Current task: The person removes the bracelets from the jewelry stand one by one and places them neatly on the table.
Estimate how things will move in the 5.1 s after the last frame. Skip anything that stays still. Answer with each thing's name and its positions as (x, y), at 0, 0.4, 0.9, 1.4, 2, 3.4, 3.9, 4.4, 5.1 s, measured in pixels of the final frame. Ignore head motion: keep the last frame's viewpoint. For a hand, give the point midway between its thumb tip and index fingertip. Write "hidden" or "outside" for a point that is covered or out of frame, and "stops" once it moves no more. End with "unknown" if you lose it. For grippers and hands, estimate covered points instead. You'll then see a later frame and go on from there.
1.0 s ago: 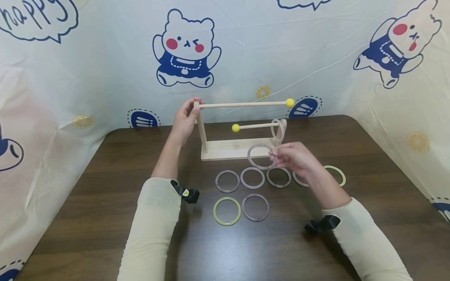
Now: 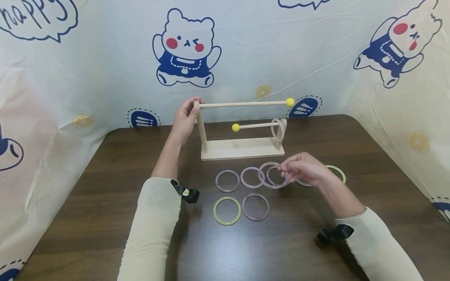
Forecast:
translucent mauve bracelet: (274, 176) (279, 183) (285, 192) (288, 199) (289, 203) (288, 206) stops
right hand: (276, 170) (279, 177) (283, 184) (286, 189) (288, 193) (287, 196) stops

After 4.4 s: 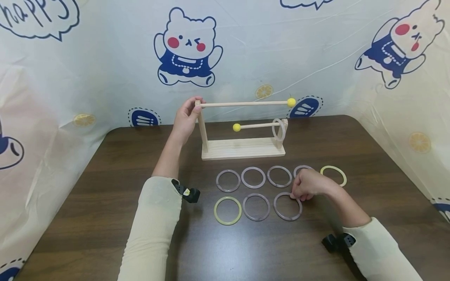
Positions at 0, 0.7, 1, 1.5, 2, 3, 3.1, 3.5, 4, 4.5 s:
right hand: (287, 197) (287, 198) (287, 198) (286, 191) (286, 162) (281, 130) (280, 130) (276, 130) stops

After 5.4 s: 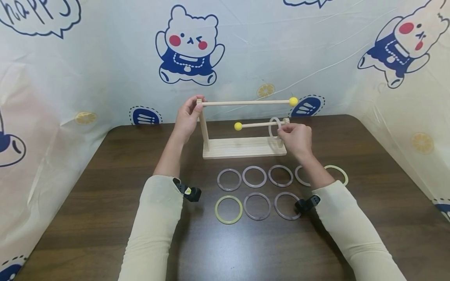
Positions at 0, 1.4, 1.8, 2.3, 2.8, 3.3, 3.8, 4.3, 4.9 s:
pale lilac bracelet: (275, 129) (262, 130) (258, 130) (254, 131) (249, 130) (246, 128) (242, 127) (241, 128) (246, 131)
right hand: (274, 129) (261, 131) (257, 131) (253, 132) (249, 131) (245, 129) (242, 128) (241, 129) (248, 132)

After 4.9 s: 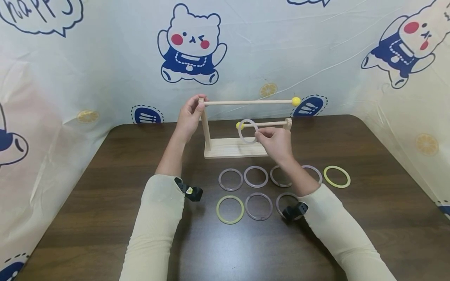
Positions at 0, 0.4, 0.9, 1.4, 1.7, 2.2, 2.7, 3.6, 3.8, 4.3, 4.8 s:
pale lilac bracelet: (248, 131) (252, 134) (254, 135) (259, 138) (264, 139) (272, 146) (280, 153) (293, 166) (296, 169) (304, 177) (317, 190)
right hand: (250, 132) (255, 133) (260, 136) (265, 138) (269, 140) (277, 147) (285, 154) (298, 167) (300, 169) (309, 176) (317, 185)

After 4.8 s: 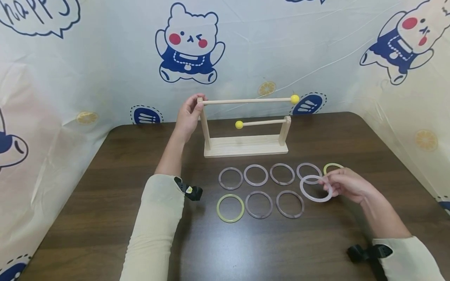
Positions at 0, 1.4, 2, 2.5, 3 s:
pale lilac bracelet: (316, 188) (321, 205) (319, 204) (321, 203) (322, 202)
right hand: (317, 183) (319, 196) (318, 197) (319, 194) (320, 194)

